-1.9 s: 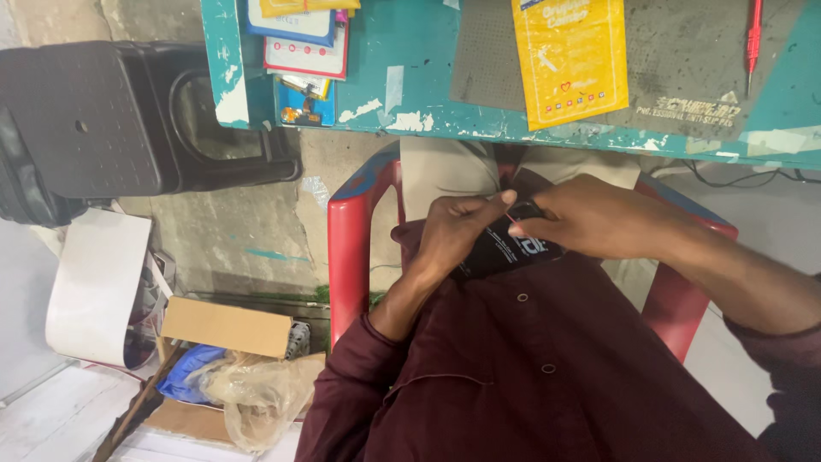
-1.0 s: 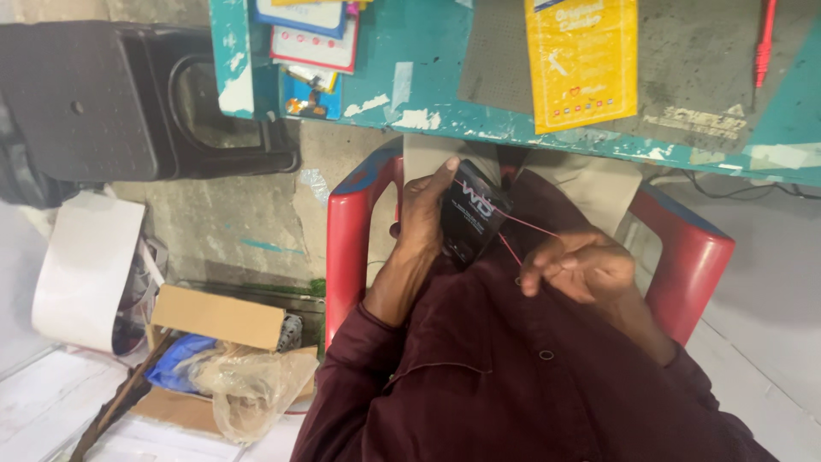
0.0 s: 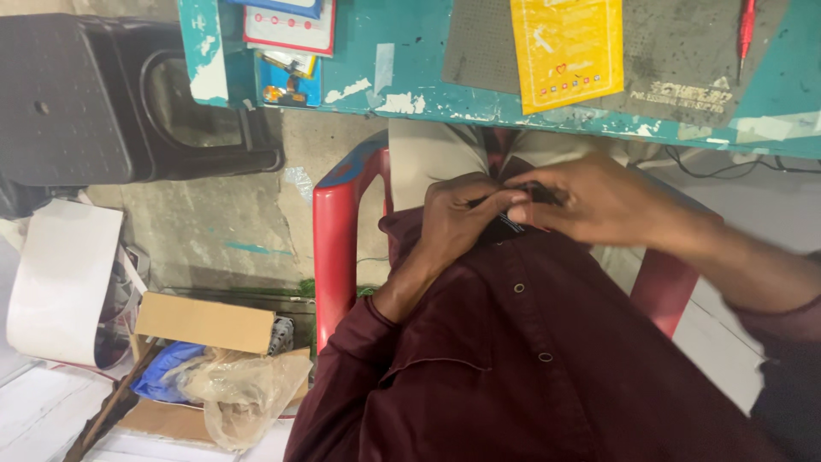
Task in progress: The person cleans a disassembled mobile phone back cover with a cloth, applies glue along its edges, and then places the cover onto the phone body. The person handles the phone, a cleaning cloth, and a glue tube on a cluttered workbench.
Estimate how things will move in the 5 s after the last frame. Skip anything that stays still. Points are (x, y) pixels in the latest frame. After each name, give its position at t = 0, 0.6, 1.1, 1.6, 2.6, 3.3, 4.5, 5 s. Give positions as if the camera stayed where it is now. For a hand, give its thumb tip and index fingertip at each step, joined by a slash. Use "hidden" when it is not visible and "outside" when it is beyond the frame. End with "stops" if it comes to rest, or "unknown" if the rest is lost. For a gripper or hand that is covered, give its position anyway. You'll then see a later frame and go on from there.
black phone body with WD screen film: (513, 218) (499, 207) (528, 209) (531, 225) (625, 36) (596, 36) outside outside
dark phone back cover: hidden hidden hidden hidden hidden hidden (507, 72) (493, 8)
red rubber band: (523, 194) (514, 200) (542, 177) (538, 191) outside outside outside outside
left hand: (513, 194)/(511, 192) (493, 173)/(497, 191) (488, 174)/(498, 152) (485, 195)/(495, 157) outside unknown
right hand: (514, 218)/(513, 182) (499, 146)/(532, 183) (570, 202)/(573, 141) (572, 180)/(564, 151) (647, 48)/(619, 35) (620, 38)/(599, 26) (609, 66)/outside (556, 121)/outside

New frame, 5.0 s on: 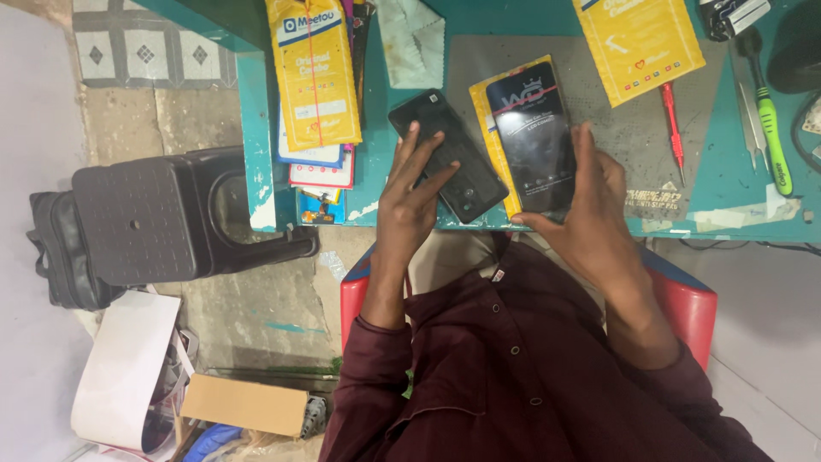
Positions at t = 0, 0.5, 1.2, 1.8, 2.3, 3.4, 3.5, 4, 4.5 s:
dark phone back cover: (448, 157) (447, 146) (455, 138) (453, 145) (453, 145) (452, 166) (449, 167) (418, 154) (418, 204)
pale green cleaning cloth: (412, 42) (412, 42) (412, 42) (412, 42) (412, 42) (412, 42) (412, 42) (399, 26) (524, 171)
left hand: (431, 181)/(457, 161) (424, 185)/(451, 154) (448, 198)/(471, 167) (480, 274)/(488, 264) (455, 252)/(464, 243) (426, 189)/(448, 129) (431, 186)/(446, 129) (407, 185)/(383, 171) (433, 226)/(413, 182)
right hand: (516, 221)/(594, 123) (520, 215)/(590, 127) (551, 215)/(605, 166) (546, 253)/(585, 234) (541, 258)/(585, 222) (631, 168)/(634, 150) (602, 147)/(604, 131) (405, 44)/(416, 16) (555, 195)/(552, 150)

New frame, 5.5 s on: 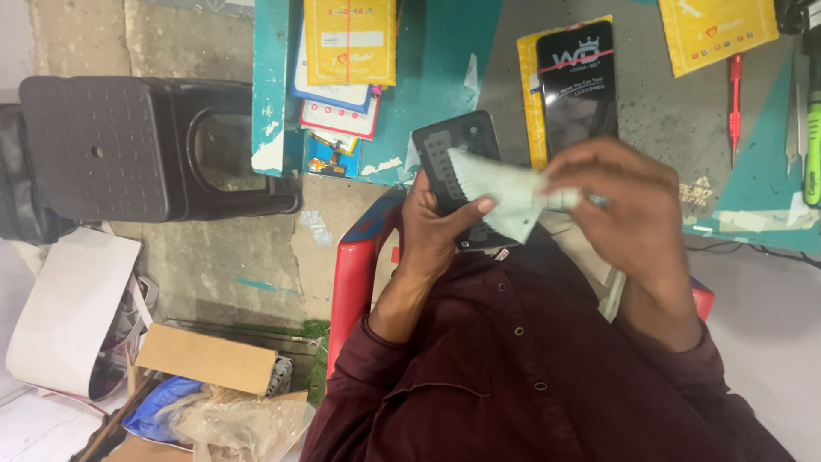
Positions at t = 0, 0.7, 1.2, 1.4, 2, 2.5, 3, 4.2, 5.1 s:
dark phone back cover: (467, 181) (489, 181) (493, 188) (503, 190) (505, 193) (507, 201) (513, 204) (504, 199) (531, 207)
pale green cleaning cloth: (507, 193) (534, 228) (519, 204) (527, 196) (531, 183) (548, 191) (563, 154) (566, 210) (658, 204)
left hand: (488, 203)/(465, 157) (506, 216)/(482, 159) (509, 203)/(489, 172) (506, 209)/(496, 179) (506, 221)/(498, 176) (516, 229)/(515, 172) (499, 218)/(519, 167) (508, 215)/(506, 180) (528, 220)/(541, 175)
right hand: (557, 187)/(540, 176) (600, 211)/(550, 202) (534, 214)/(539, 184) (537, 177)/(536, 164) (520, 190)/(525, 162) (548, 196)/(532, 179) (552, 200)/(534, 179) (574, 195)/(586, 188) (733, 192)/(667, 160)

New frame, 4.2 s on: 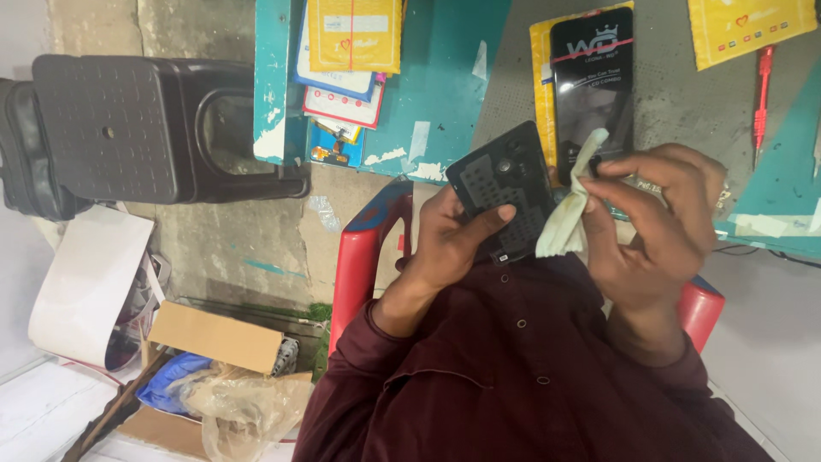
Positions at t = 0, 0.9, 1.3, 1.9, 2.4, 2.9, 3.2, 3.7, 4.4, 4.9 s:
dark phone back cover: (505, 193) (523, 203) (527, 197) (496, 191) (494, 192) (502, 197) (505, 193) (515, 190) (515, 190) (509, 184)
pale green cleaning cloth: (568, 205) (666, 200) (657, 164) (654, 88) (648, 85) (654, 91) (675, 114) (588, 191) (557, 178) (545, 167)
left hand: (510, 209)/(508, 173) (530, 215)/(545, 168) (531, 212)/(537, 155) (501, 205)/(507, 157) (502, 206)/(499, 148) (508, 212)/(513, 160) (511, 207)/(516, 162) (525, 205)/(530, 171) (521, 215)/(532, 193) (479, 195)/(510, 176)
right hand: (578, 190)/(590, 183) (747, 189)/(679, 155) (762, 204)/(667, 153) (671, 158)/(692, 136) (668, 134)/(686, 128) (657, 114)/(725, 68) (672, 142)/(719, 104) (587, 180)/(594, 162) (539, 206)/(541, 202) (490, 250)/(513, 203)

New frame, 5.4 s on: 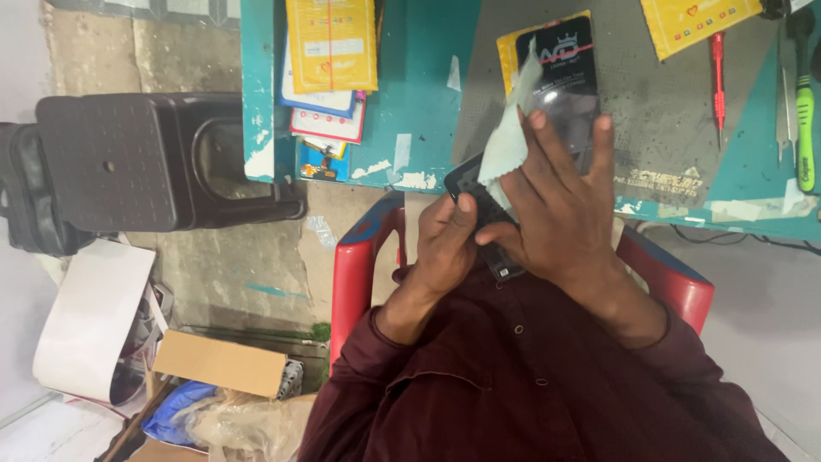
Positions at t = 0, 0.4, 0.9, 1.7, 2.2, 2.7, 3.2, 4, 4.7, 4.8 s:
black phone body with WD screen film: (562, 95) (562, 95) (562, 95) (562, 95) (562, 95) (570, 99) (602, 90) (562, 236) (560, 292) (558, 292)
dark phone back cover: (491, 213) (485, 202) (483, 206) (480, 214) (474, 173) (479, 134) (486, 134) (479, 140) stops
pale green cleaning cloth: (509, 135) (501, 150) (510, 178) (518, 123) (682, 122) (697, 113) stops
red rubber band: (564, 54) (564, 54) (564, 54) (564, 54) (564, 54) (571, 61) (589, 51) (560, 205) (557, 254) (556, 253)
left hand: (460, 200)/(496, 176) (455, 193)/(491, 173) (457, 197)/(481, 171) (463, 193)/(487, 177) (447, 144)/(467, 129) (470, 105)/(438, 64) (479, 100)/(442, 67) (539, 231)/(554, 226) (545, 282)/(551, 269) (546, 279)/(546, 273)
right hand: (474, 254)/(503, 196) (473, 257)/(505, 203) (464, 271)/(494, 218) (463, 244)/(488, 198) (709, 148)/(722, 153) (527, 156)/(594, 86) (571, 141)/(624, 83) (608, 268)/(564, 266) (588, 268)/(585, 256) (580, 263)/(586, 257)

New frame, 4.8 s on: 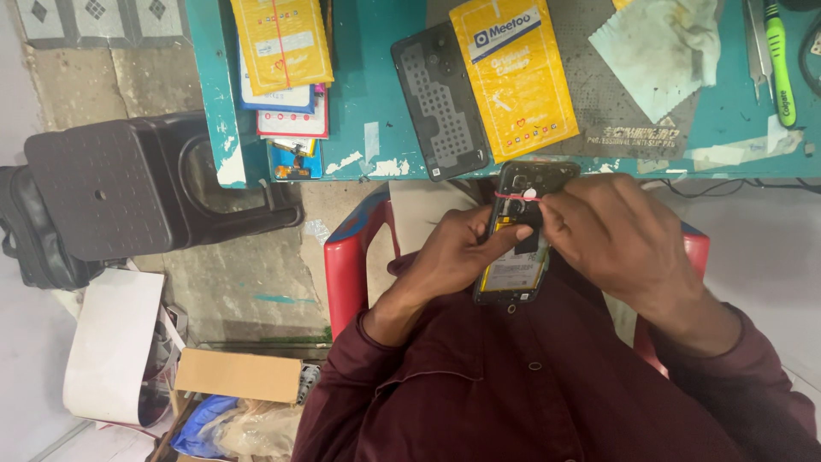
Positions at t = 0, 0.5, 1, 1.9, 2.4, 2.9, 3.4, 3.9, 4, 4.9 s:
black phone body with WD screen film: (523, 234) (522, 239) (516, 231) (542, 60) (546, 26) (519, 31) (522, 28) (536, 38) stops
dark phone back cover: (439, 100) (439, 100) (439, 100) (439, 100) (439, 91) (445, 97) (452, 98) (456, 125) (446, 113) (457, 89)
red rubber band: (520, 196) (523, 207) (562, 151) (640, 37) stops
glue tube with blue cap: outside outside outside outside outside outside hidden hidden hidden (517, 154)
yellow Meetoo padded envelope: (513, 76) (513, 76) (513, 76) (513, 76) (513, 76) (513, 76) (498, 56) (513, 52) stops
left hand: (524, 232)/(526, 228) (534, 239)/(522, 239) (517, 231)/(515, 234) (524, 105)/(533, 85) (483, 155)/(446, 97) (443, 111)/(419, 70) (428, 84)/(407, 37) (417, 114)/(392, 92) (408, 104)/(378, 88) (513, 209)/(504, 152)
right hand: (553, 207)/(555, 199) (533, 194)/(551, 178) (608, 103)/(610, 104) (543, 152)/(548, 87) (537, 121)/(567, 60) (514, 117)/(540, 49) (510, 118)/(554, 44) (563, 106)/(601, 37) (648, 41)/outside (526, 189)/(531, 162)

